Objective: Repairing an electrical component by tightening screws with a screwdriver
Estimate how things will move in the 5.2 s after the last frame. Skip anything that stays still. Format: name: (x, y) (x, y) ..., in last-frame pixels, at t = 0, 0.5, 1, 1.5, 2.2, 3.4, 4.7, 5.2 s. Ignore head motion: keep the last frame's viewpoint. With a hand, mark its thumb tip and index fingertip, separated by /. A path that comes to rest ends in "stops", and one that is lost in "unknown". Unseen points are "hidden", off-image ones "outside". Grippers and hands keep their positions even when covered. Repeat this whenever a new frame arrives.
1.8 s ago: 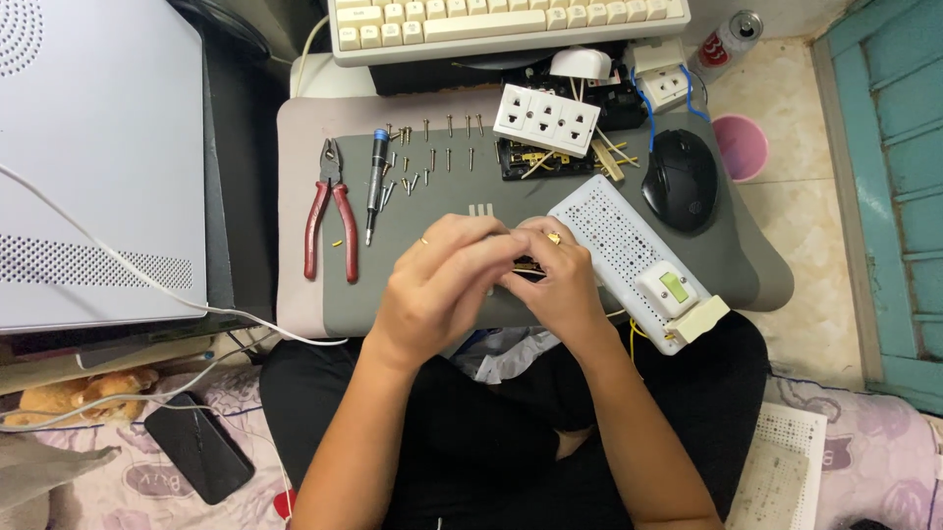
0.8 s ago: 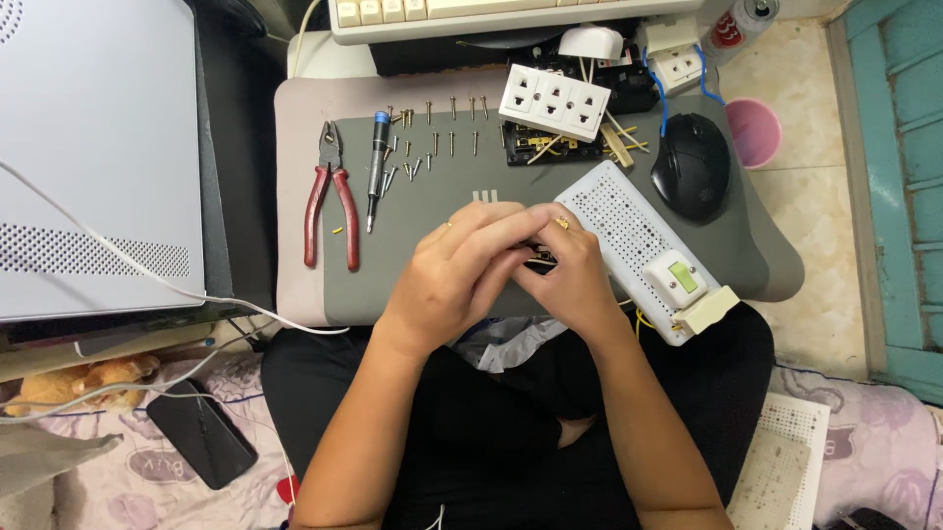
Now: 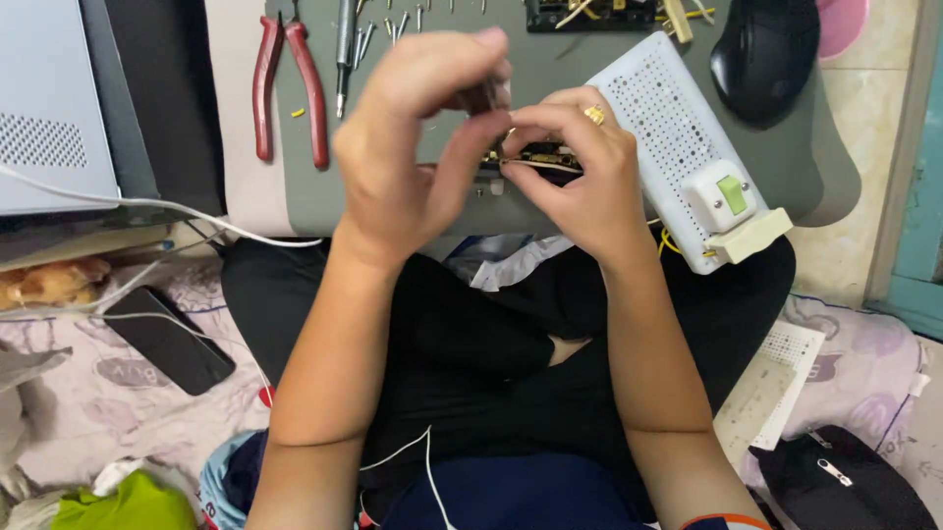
black-handled screwdriver: (486, 97) (380, 82) (401, 86) (420, 120) hidden (499, 142) hidden hidden
left hand: (491, 102)/(487, 47) (394, 89)/(344, 39) (411, 89)/(367, 44) (434, 137)/(377, 60) (503, 167)/(509, 135) (494, 148)/(493, 112) (530, 156)/(565, 139) (554, 167)/(575, 151)
right hand: (506, 155)/(512, 118) (474, 184)/(485, 187) (468, 195)/(482, 207) (509, 163)/(518, 168) (502, 157)/(533, 152) (504, 149)/(514, 153) (509, 168)/(526, 162) (512, 157)/(528, 164)

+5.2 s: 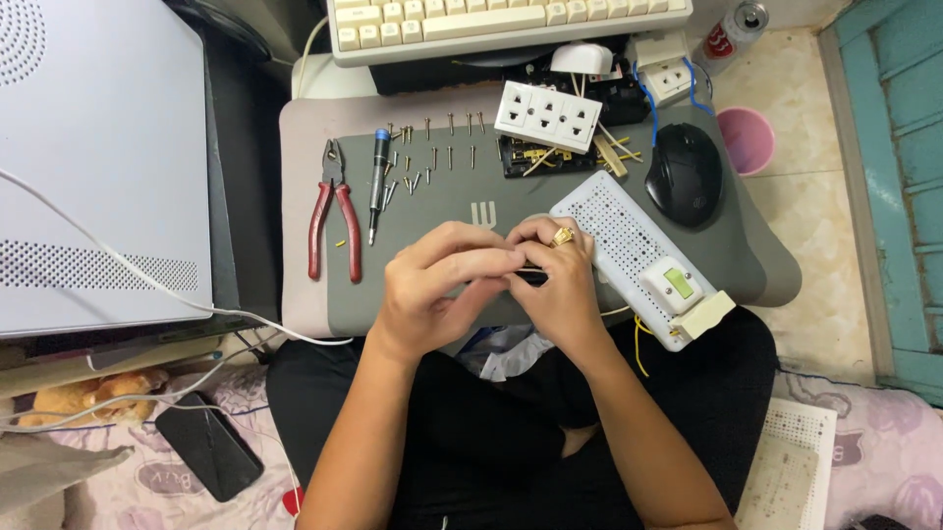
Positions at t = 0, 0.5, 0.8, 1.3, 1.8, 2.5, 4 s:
left hand: (508, 271)/(521, 261) (493, 248)/(515, 229) (493, 257)/(521, 238) (491, 264)/(520, 245) (479, 261)/(513, 239) (463, 261)/(492, 236) (490, 248)/(515, 226)
right hand: (499, 265)/(511, 269) (490, 272)/(508, 274) (490, 263)/(511, 268) (496, 260)/(504, 248) (481, 259)/(508, 263) (479, 266)/(501, 264) (494, 258)/(510, 267)

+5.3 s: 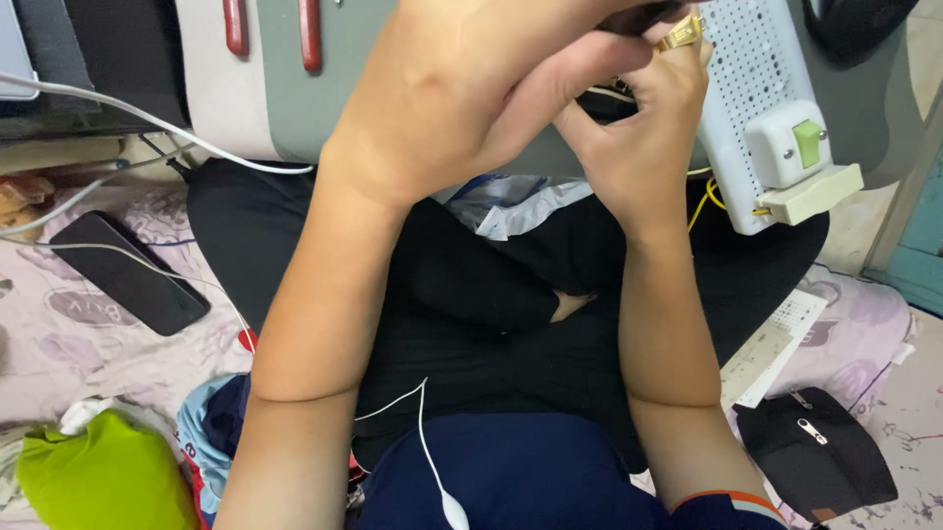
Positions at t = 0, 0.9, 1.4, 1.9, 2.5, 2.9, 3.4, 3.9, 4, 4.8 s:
black-handled screwdriver: (634, 21) (571, 36) (604, 42) (604, 43) (585, 30) (597, 45) (607, 47) (605, 33) (590, 7) (625, 13)
left hand: (619, 37)/(642, 29) (598, 40)/outside (592, 38)/(624, 2) (588, 44)/outside (608, 36)/outside (629, 52)/(656, 1) (638, 52)/(684, 19) (648, 24)/(686, 5) (622, 13)/outside (681, 12)/(715, 5)
right hand: (552, 74)/(581, 81) (547, 74)/(581, 75) (539, 72)/(591, 75) (540, 70)/(587, 74) (539, 64)/(579, 80) (556, 70)/(584, 80) (564, 74)/(583, 85) (547, 72)/(574, 56) (537, 75)/(568, 68) (557, 62)/(587, 41)

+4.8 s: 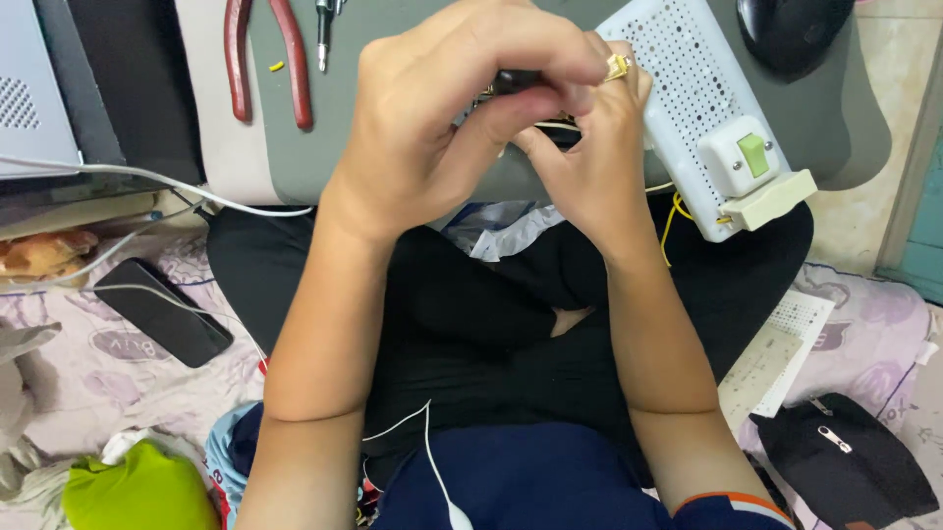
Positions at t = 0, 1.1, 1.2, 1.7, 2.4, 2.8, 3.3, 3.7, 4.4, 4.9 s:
left hand: (561, 75)/(583, 69) outside/(545, 121) outside/(563, 99) outside/(548, 84) outside/(560, 45) outside/(557, 32) outside/(571, 24) outside/(568, 33) outside/(569, 81) outside/(572, 97)
right hand: (508, 107)/(532, 87) (510, 117)/(537, 120) (501, 119)/(529, 119) (500, 121)/(528, 120) (528, 114)/(543, 115) (507, 108)/(536, 111) (507, 118)/(532, 120) (511, 117)/(537, 117) (513, 111)/(542, 121) (514, 113)/(545, 122)

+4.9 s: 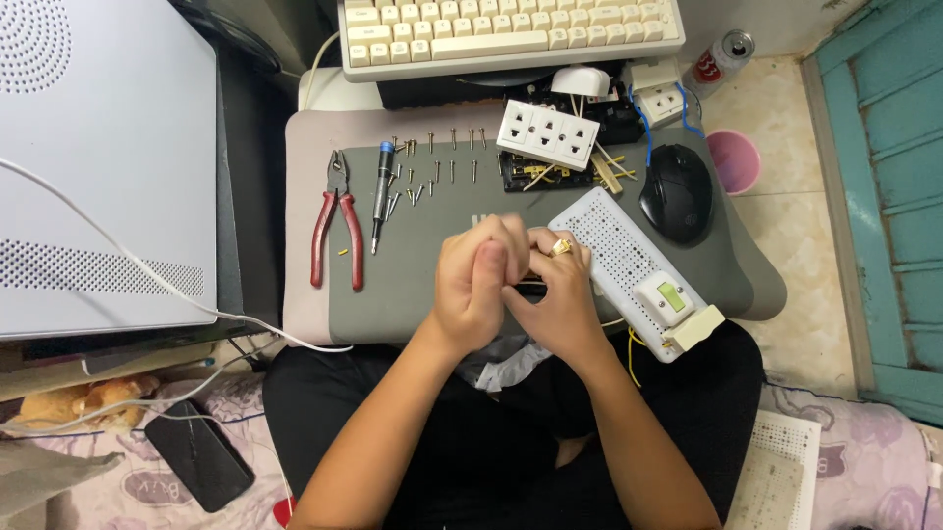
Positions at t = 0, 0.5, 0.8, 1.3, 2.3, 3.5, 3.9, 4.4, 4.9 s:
left hand: (502, 237)/(520, 280) (502, 226)/(504, 276) (495, 225)/(512, 270) (506, 228)/(507, 277) (507, 245)/(500, 286) (485, 228)/(504, 263) (470, 215)/(497, 252) (463, 229)/(496, 256) (484, 211)/(499, 258)

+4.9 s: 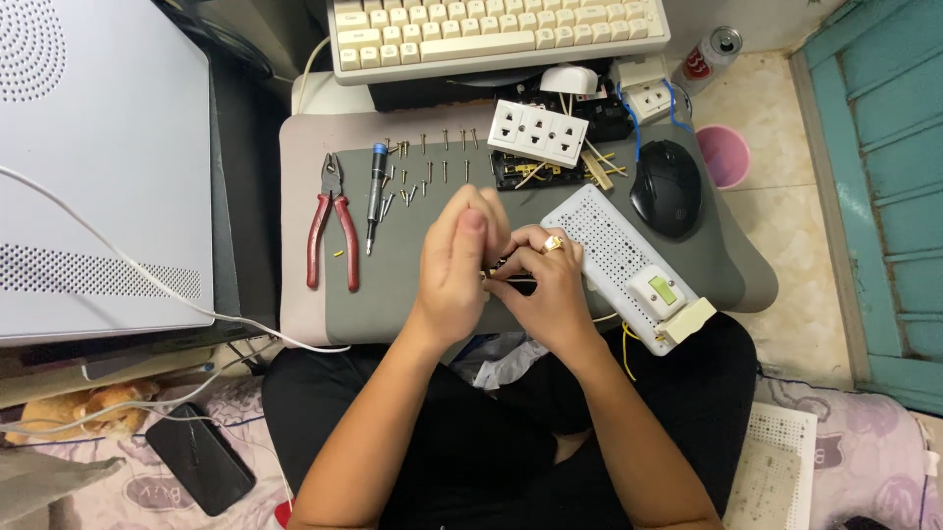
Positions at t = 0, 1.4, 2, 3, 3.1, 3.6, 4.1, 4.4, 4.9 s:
left hand: (473, 207)/(489, 254) (517, 237)/(495, 296) (508, 228)/(496, 281) (500, 231)/(489, 285) (487, 221)/(492, 272) (479, 220)/(493, 259) (462, 218)/(485, 259) (490, 230)/(481, 276) (495, 221)/(491, 268)

